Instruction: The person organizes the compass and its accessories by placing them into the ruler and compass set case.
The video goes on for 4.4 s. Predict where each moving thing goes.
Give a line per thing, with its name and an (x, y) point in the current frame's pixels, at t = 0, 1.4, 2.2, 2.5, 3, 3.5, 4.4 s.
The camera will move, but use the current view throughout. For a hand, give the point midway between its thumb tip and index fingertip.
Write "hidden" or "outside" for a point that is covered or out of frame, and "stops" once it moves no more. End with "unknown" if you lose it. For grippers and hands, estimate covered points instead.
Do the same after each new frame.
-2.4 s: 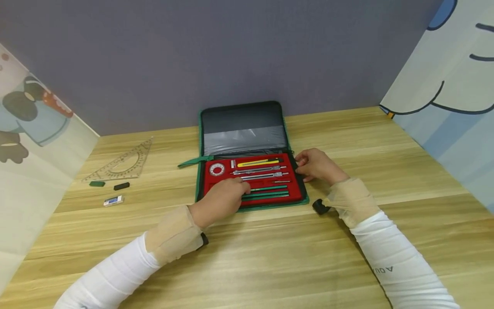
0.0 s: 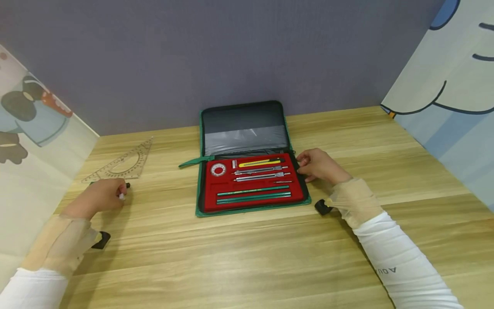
white and blue eraser: (121, 197) (205, 183) (222, 186) stops
left hand: (121, 200) (208, 184) (227, 187) (227, 188) (225, 187) (188, 180) (130, 186)

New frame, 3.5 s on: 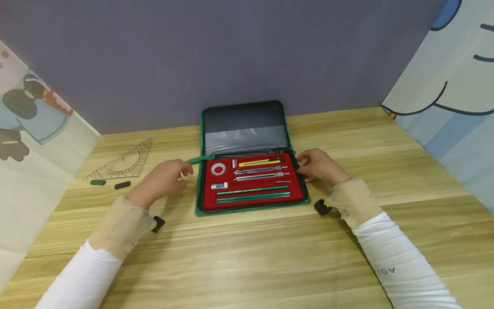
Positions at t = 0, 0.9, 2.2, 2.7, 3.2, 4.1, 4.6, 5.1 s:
small black lead case: (123, 185) (126, 183) (167, 178) (211, 178) (235, 183) (240, 184) stops
left hand: (188, 179) (131, 185) (170, 182) (215, 180) (240, 186) (246, 185) stops

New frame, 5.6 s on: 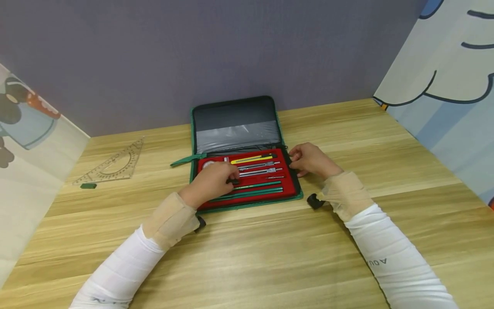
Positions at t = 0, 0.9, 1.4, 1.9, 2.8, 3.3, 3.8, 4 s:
small green lead case: (88, 185) (88, 185) (88, 185) (89, 186) (90, 186) (108, 177) (151, 169) (171, 167)
left hand: (237, 183) (208, 177) (151, 177) (105, 183) (88, 188) (108, 179) (154, 170) (173, 169)

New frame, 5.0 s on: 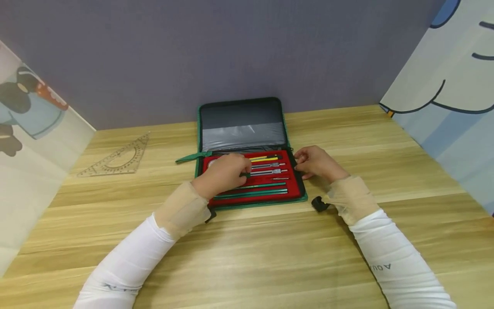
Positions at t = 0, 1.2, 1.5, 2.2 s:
small green lead case: (245, 174) (257, 180) stops
left hand: (249, 178) (262, 179) (261, 179) (198, 161)

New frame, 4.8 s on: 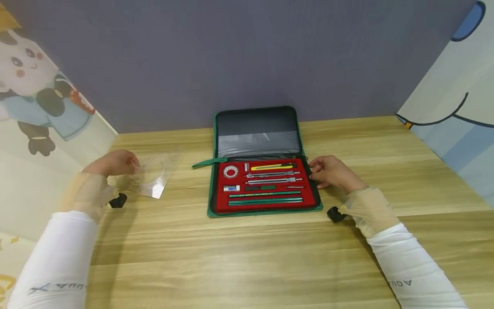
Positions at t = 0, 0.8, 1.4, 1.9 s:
clear triangular ruler: (151, 175) (159, 174) (158, 168) (165, 168)
left hand: (135, 169) (143, 169) (143, 167) (153, 165)
right hand: (313, 172) (314, 172) (312, 152) (302, 139)

